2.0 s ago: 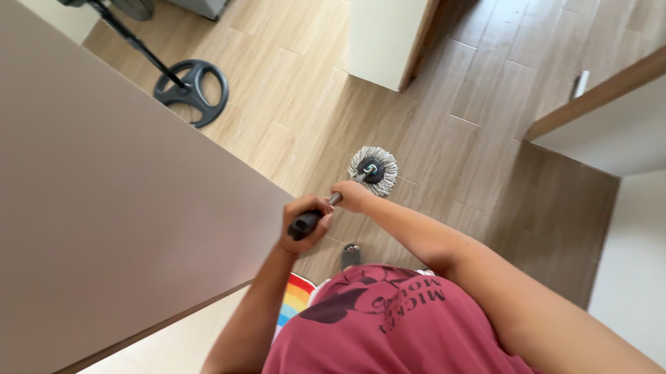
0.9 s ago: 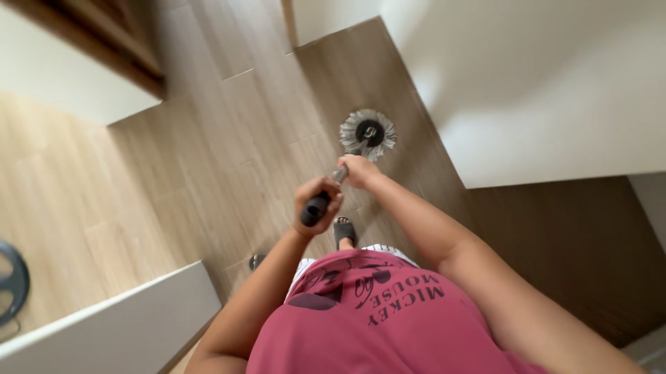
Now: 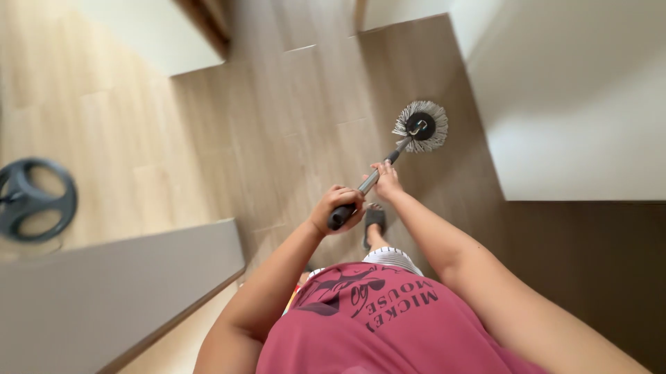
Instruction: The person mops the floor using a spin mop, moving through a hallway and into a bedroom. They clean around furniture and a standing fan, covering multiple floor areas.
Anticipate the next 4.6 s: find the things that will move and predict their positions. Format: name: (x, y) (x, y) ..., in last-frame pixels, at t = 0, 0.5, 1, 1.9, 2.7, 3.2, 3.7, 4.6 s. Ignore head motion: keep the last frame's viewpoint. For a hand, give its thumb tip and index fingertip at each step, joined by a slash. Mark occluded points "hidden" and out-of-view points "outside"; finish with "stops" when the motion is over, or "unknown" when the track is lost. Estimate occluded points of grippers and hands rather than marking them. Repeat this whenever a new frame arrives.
spin mop with round white head: (417, 129) (256, 190) (179, 224) (413, 155) (477, 133) (374, 184) (231, 253) (338, 208)
left hand: (364, 211)/(357, 211) (207, 312)/(200, 319) (201, 319)/(189, 324) (473, 244)/(445, 231) (449, 206)/(441, 199) (297, 296)/(293, 293) outside (343, 308)/(329, 312)
right hand: (367, 183)/(372, 168) (243, 250)/(234, 236) (218, 261)/(209, 256) (380, 191)/(387, 189) (431, 178)/(431, 160) (332, 221)/(331, 208) (214, 288)/(209, 281) (311, 232)/(319, 226)

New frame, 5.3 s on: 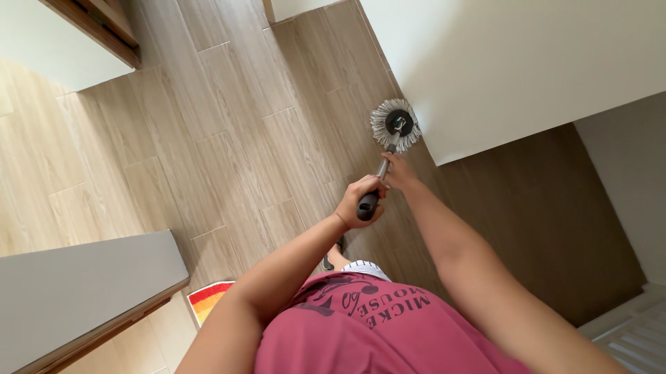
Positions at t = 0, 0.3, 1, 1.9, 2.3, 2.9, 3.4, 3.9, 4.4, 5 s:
spin mop with round white head: (396, 127) (388, 135) (221, 249) (171, 314) (313, 225) (415, 175) (360, 215) (211, 332) outside (221, 334)
left hand: (383, 205)/(379, 199) (351, 227)/(349, 223) outside outside (310, 327)/(299, 325) (419, 240)/(409, 238) (300, 312)/(300, 308) outside outside outside
right hand: (380, 171)/(381, 153) (370, 183)/(369, 163) (231, 276)/(227, 279) (188, 330)/(193, 323) (298, 245)/(292, 236) (394, 184)/(391, 183) (330, 230)/(329, 218) (201, 354)/(201, 344) outside (237, 344)/(239, 339)

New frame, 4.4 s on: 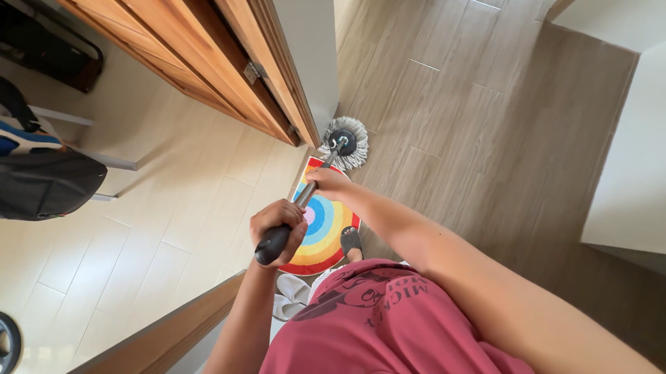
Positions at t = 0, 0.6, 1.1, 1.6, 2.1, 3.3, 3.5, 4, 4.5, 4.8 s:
spin mop with round white head: (341, 144) (453, 169) (621, 216) (663, 246) (567, 214) (330, 144) (343, 147) (462, 168) (621, 224) (645, 230)
left hand: (305, 221)/(295, 232) (450, 237)/(429, 241) (636, 279)/(614, 272) outside (504, 237)/(511, 235) (306, 220)/(302, 220) (342, 217)/(338, 213) (494, 211)/(498, 207) (632, 270)/(633, 264) (602, 277)/(607, 275)
right hand: (311, 191)/(315, 188) (397, 200)/(401, 199) (523, 220)/(530, 223) (584, 248)/(581, 249) (471, 220)/(478, 212) (316, 179)/(314, 181) (333, 177)/(331, 175) (432, 179)/(425, 170) (541, 225)/(541, 221) (555, 244)/(560, 231)

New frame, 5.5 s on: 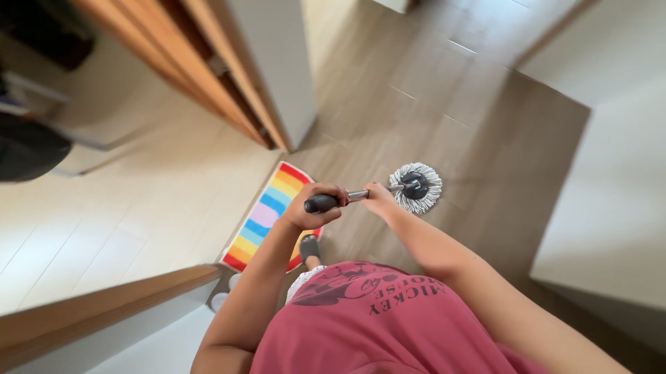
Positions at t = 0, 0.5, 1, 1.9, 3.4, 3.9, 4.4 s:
spin mop with round white head: (412, 186) (296, 139) (326, 141) (568, 252) (343, 143) (355, 144) (367, 152)
left hand: (340, 210)/(343, 206) (246, 199)/(247, 189) (317, 198)/(313, 191) (545, 306)/(555, 303) (288, 175)/(288, 168) (342, 174)/(334, 163) (364, 188)/(359, 178)
right hand: (363, 200)/(364, 197) (275, 172)/(279, 173) (314, 173)/(313, 171) (496, 258)/(502, 252) (305, 168)/(305, 163) (333, 173)/(331, 162) (349, 178)/(341, 165)

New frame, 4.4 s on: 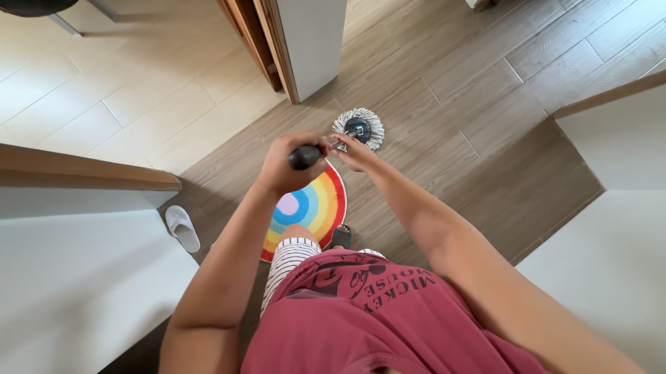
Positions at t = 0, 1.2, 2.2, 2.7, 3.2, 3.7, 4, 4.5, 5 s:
spin mop with round white head: (356, 131) (325, 110) (334, 138) (407, 221) (476, 302) (502, 334) (492, 320) (413, 240) (314, 125)
left hand: (327, 163)/(326, 151) (257, 131)/(255, 126) (290, 207)/(281, 197) (347, 280)/(340, 267) (417, 347)/(419, 330) (466, 368)/(470, 364) (419, 333)/(420, 331) (316, 226)/(317, 223) (207, 168)/(209, 160)
right hand: (333, 151)/(332, 135) (294, 137)/(299, 123) (304, 160)/(304, 163) (355, 219)/(357, 217) (415, 273)/(415, 275) (452, 309)/(450, 306) (418, 291)/(434, 285) (345, 202)/(353, 203) (262, 150)/(261, 140)

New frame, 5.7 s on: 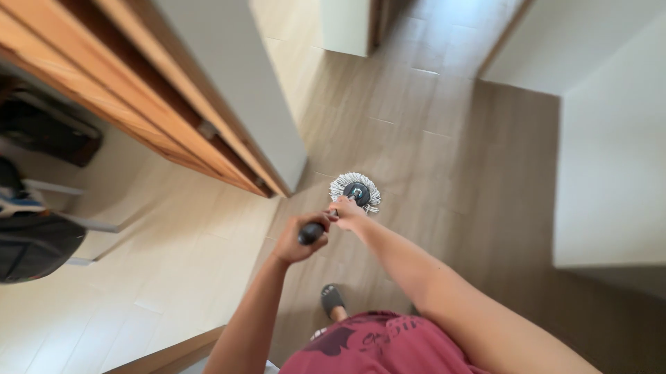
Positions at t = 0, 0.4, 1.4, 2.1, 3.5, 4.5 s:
spin mop with round white head: (356, 194) (504, 233) (500, 239) (272, 225) (218, 207) (189, 216)
left hand: (330, 238)/(331, 232) (482, 264)/(488, 260) (428, 258)/(425, 254) (223, 304)/(219, 296) (171, 185)/(166, 181) (203, 238)/(200, 243)
right hand: (332, 219)/(330, 215) (447, 239)/(458, 228) (422, 250)/(426, 246) (254, 270)/(256, 265) (216, 221)/(205, 220) (226, 239)/(227, 244)

